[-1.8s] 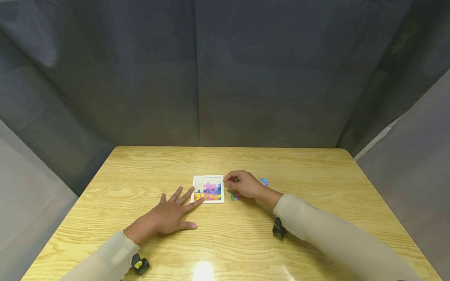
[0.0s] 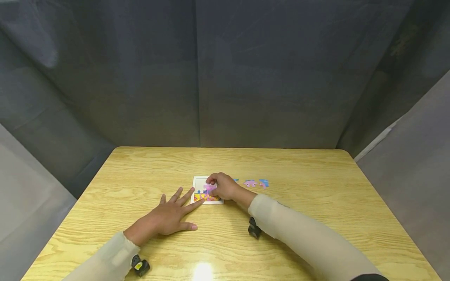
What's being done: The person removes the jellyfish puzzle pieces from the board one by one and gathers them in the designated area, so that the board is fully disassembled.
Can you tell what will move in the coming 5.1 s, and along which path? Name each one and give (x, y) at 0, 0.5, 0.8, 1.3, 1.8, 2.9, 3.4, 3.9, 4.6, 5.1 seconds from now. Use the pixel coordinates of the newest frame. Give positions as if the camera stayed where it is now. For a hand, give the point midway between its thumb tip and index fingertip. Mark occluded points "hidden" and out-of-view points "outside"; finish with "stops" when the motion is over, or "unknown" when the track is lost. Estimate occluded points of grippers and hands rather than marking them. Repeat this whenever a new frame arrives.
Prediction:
pink and purple puzzle piece: (208, 189) (207, 187) (207, 187) (208, 186) (211, 186) (230, 188) (241, 191) (250, 194) (252, 197) (252, 197)
right hand: (215, 188) (214, 187) (214, 184) (215, 182) (218, 181) (237, 183) (248, 185) (256, 189) stops

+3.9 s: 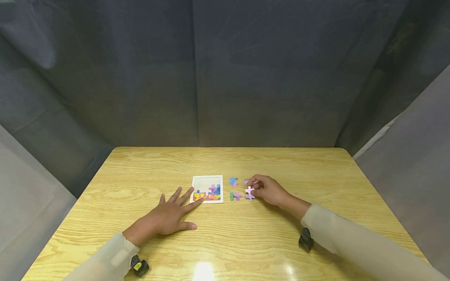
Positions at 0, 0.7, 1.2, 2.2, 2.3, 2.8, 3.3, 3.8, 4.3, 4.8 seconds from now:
right hand: (256, 188) (257, 189) (257, 190) (257, 188) (256, 187) (249, 184) (241, 183) (231, 185) (226, 189) (225, 189)

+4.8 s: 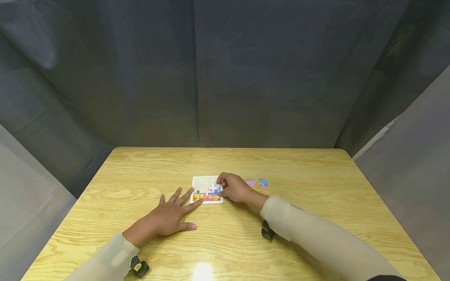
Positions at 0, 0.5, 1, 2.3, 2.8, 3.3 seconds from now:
pink and dark blue puzzle piece: (215, 189) (215, 188) (215, 188) (215, 187) (218, 185) (226, 185)
right hand: (225, 189) (225, 187) (224, 185) (225, 185) (228, 182) (235, 182)

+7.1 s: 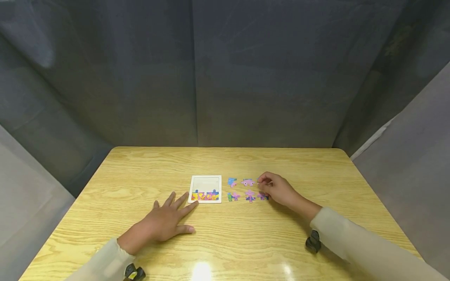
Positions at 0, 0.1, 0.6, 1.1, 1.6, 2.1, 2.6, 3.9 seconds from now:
right hand: (264, 184) (260, 182) (242, 182) (229, 183) (216, 186) (207, 190) stops

